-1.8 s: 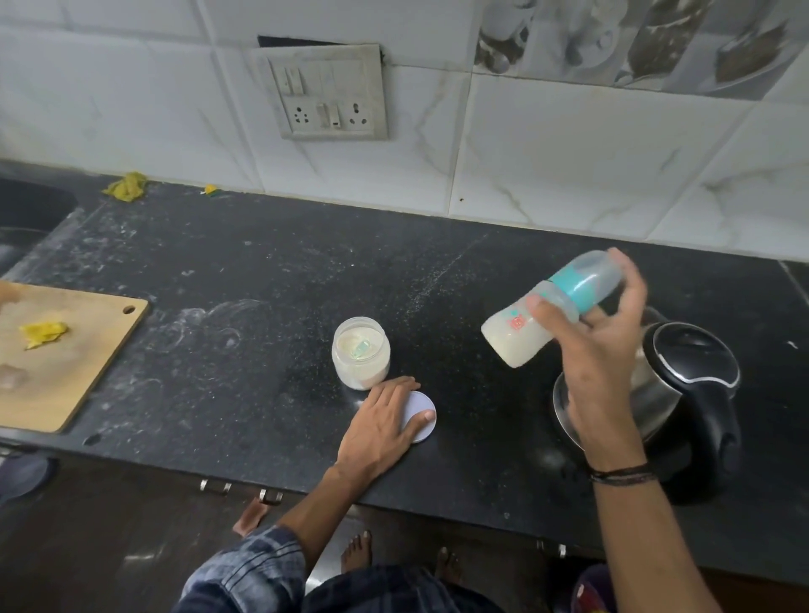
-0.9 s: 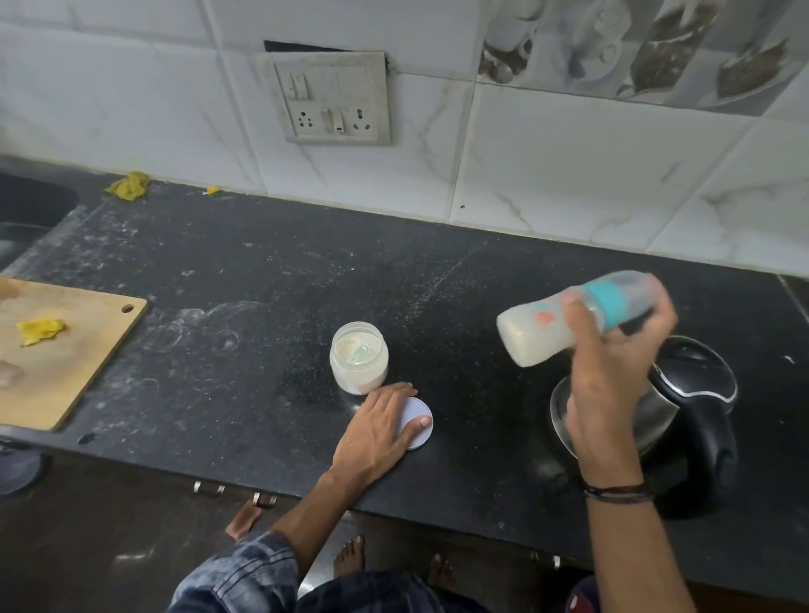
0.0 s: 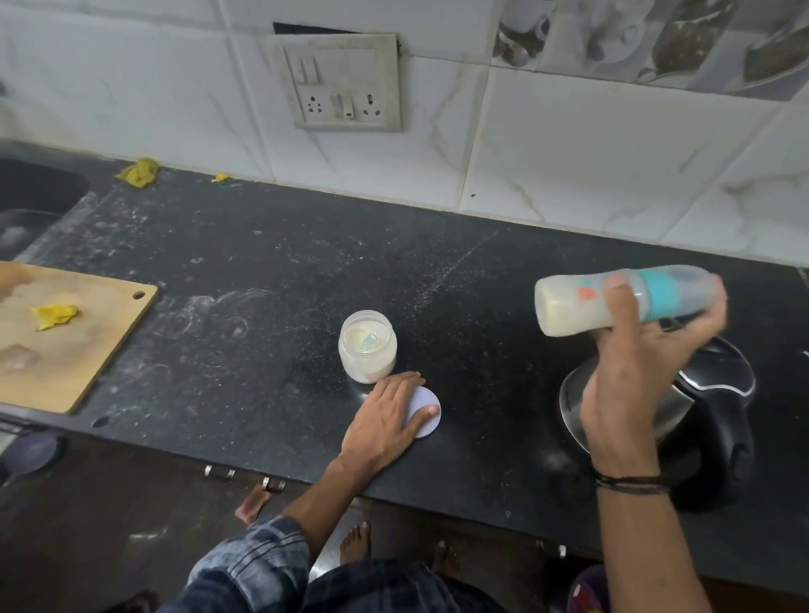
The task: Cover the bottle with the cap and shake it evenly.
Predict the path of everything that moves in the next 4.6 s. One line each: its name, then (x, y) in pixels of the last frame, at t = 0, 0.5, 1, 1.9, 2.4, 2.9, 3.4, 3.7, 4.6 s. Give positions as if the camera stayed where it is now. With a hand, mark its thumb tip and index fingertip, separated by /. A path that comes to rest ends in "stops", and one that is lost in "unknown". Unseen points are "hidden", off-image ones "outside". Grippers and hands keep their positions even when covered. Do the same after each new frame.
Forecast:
baby bottle with teal collar and clear cap: (622, 300) (631, 296) (600, 302) (639, 305) (626, 298) (608, 300) (571, 309) (580, 306) (631, 285)
right hand: (598, 282)/(684, 270) (615, 277)/(691, 272) (589, 285)/(670, 266) (620, 286)/(693, 289) (613, 278)/(683, 279) (600, 282)/(678, 273) (568, 290)/(636, 269) (570, 293)/(646, 273) (620, 268)/(687, 263)

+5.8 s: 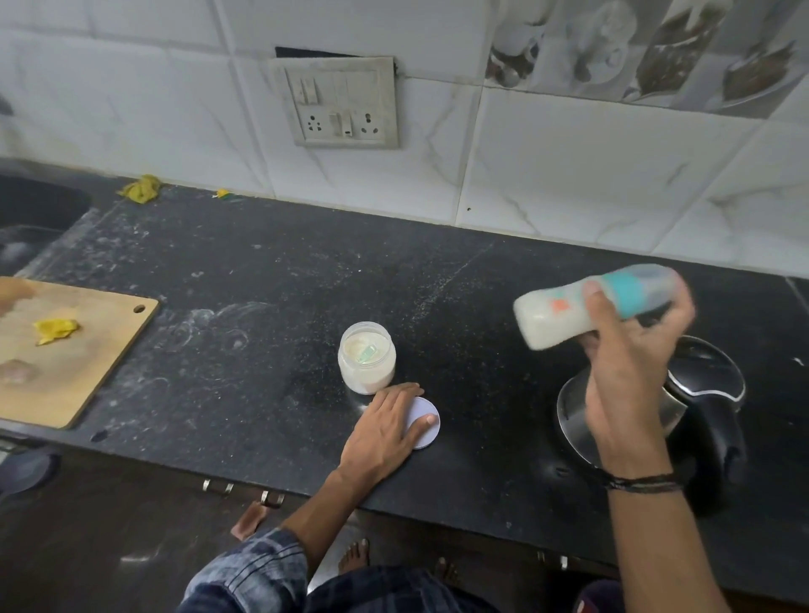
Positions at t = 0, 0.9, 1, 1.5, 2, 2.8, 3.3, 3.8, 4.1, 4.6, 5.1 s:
baby bottle with teal collar and clear cap: (593, 305) (591, 306) (616, 308) (647, 301) (618, 307) (588, 308) (567, 306) (578, 303) (574, 303) (581, 303) (618, 296)
right hand: (592, 278)/(660, 271) (587, 284)/(653, 280) (604, 285)/(661, 292) (640, 281)/(697, 290) (620, 287)/(676, 285) (587, 287)/(656, 275) (576, 284)/(632, 266) (587, 276)/(650, 264) (579, 277)/(640, 261) (590, 277)/(652, 266) (615, 262)/(682, 264)

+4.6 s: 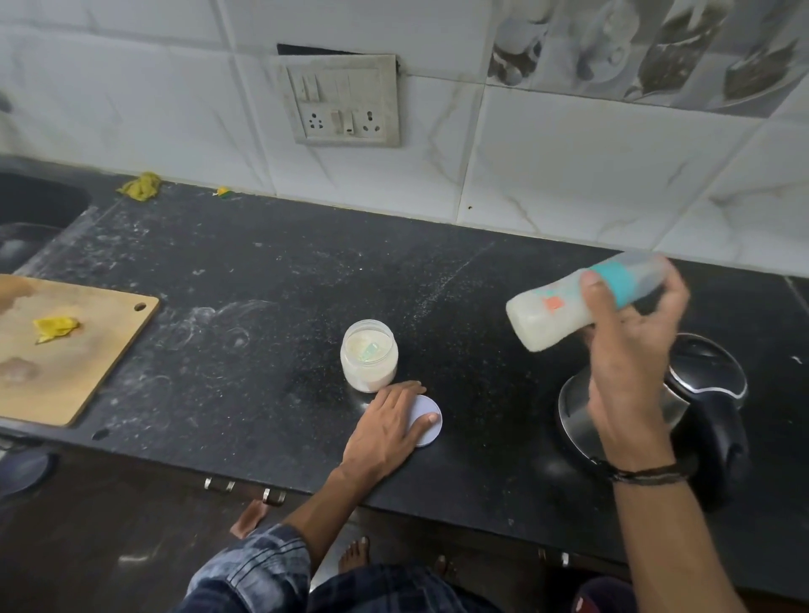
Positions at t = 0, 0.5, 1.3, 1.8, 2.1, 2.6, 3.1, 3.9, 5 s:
baby bottle with teal collar and clear cap: (585, 300) (622, 293) (651, 294) (614, 296) (634, 295) (584, 304) (594, 302) (650, 292) (638, 299)
right hand: (595, 274)/(656, 263) (620, 258)/(686, 261) (651, 273)/(702, 286) (618, 270)/(672, 267) (636, 270)/(683, 279) (589, 280)/(646, 267) (598, 277)/(656, 269) (642, 271)/(701, 281) (637, 277)/(699, 279)

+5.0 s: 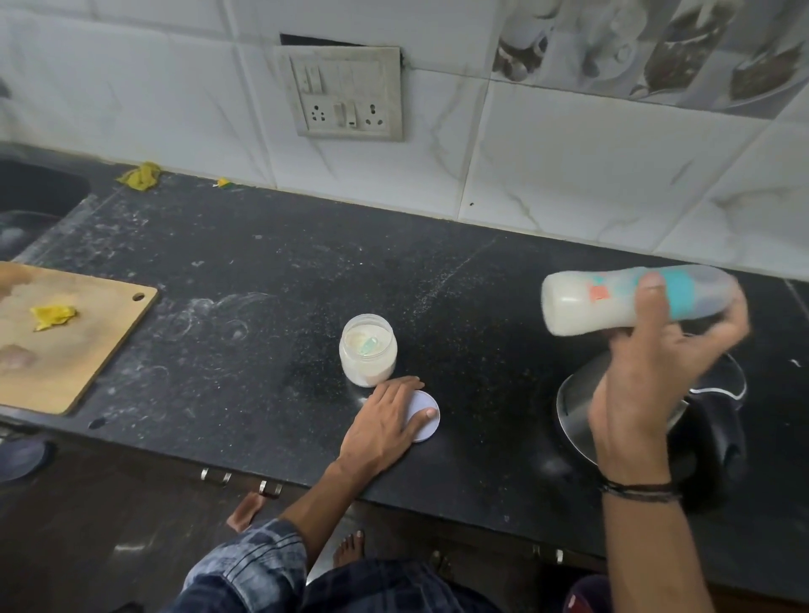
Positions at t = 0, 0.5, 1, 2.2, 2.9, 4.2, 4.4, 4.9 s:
baby bottle with teal collar and clear cap: (637, 298) (596, 305) (578, 310) (603, 306) (657, 292) (590, 307) (625, 299) (661, 292)
right hand: (637, 277)/(699, 280) (602, 279)/(662, 278) (592, 285)/(656, 277) (612, 286)/(671, 282) (660, 270)/(710, 281) (602, 282)/(660, 274) (624, 275)/(684, 272) (662, 272)/(713, 281)

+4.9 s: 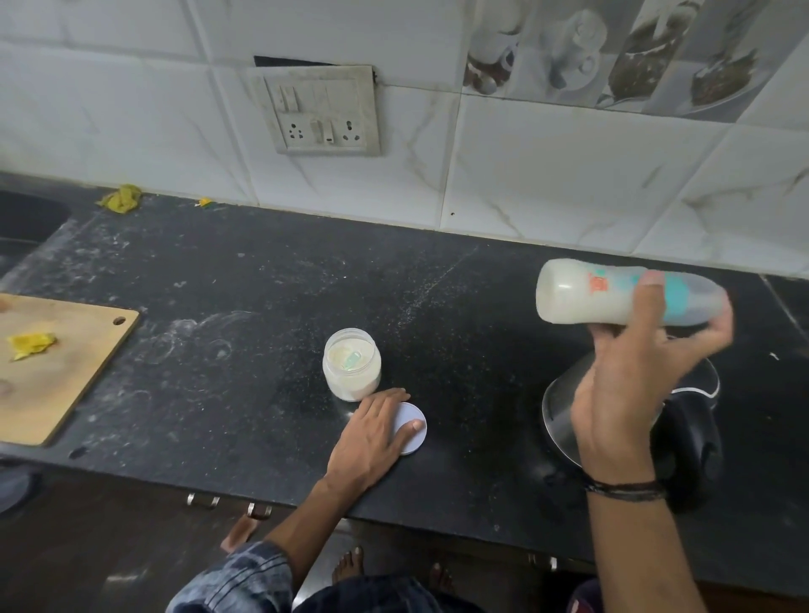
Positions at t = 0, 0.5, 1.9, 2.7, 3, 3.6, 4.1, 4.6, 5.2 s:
baby bottle with teal collar and clear cap: (629, 296) (581, 310) (598, 307) (579, 307) (592, 310) (622, 310) (584, 313) (559, 314) (561, 312)
right hand: (627, 276)/(679, 282) (587, 287)/(635, 279) (604, 279)/(657, 276) (584, 281)/(642, 267) (600, 284)/(651, 279) (620, 287)/(677, 289) (596, 286)/(650, 275) (569, 288)/(632, 273) (573, 278)/(639, 262)

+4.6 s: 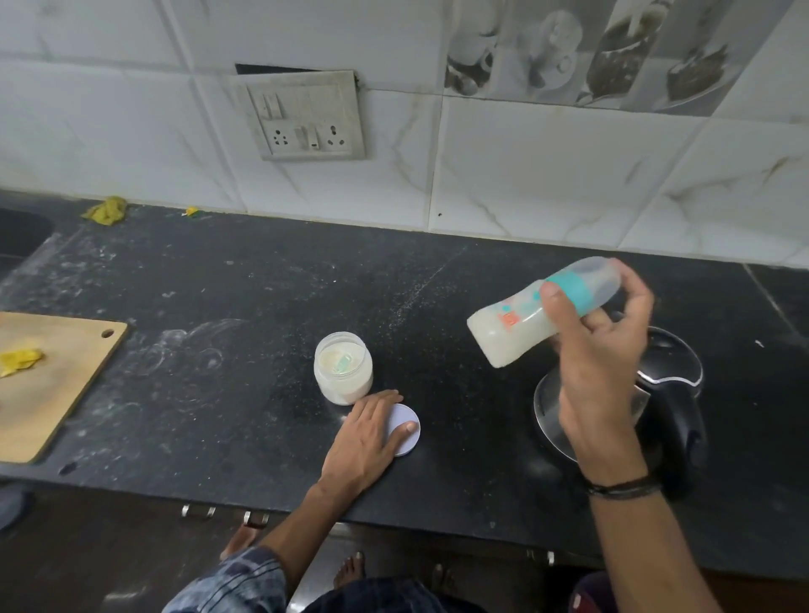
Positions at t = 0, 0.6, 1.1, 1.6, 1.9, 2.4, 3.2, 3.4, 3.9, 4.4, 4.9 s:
baby bottle with teal collar and clear cap: (545, 310) (545, 307) (566, 298) (613, 294) (616, 291) (590, 300) (566, 296) (562, 292) (624, 281) (585, 294) (544, 304)
right hand: (552, 284)/(614, 267) (554, 273)/(619, 255) (570, 274)/(626, 262) (612, 271)/(664, 270) (612, 270)/(664, 270) (592, 274)/(652, 265) (573, 266)/(637, 250) (576, 259)/(634, 238) (622, 256)/(672, 251) (592, 267)/(640, 259) (550, 276)/(603, 253)

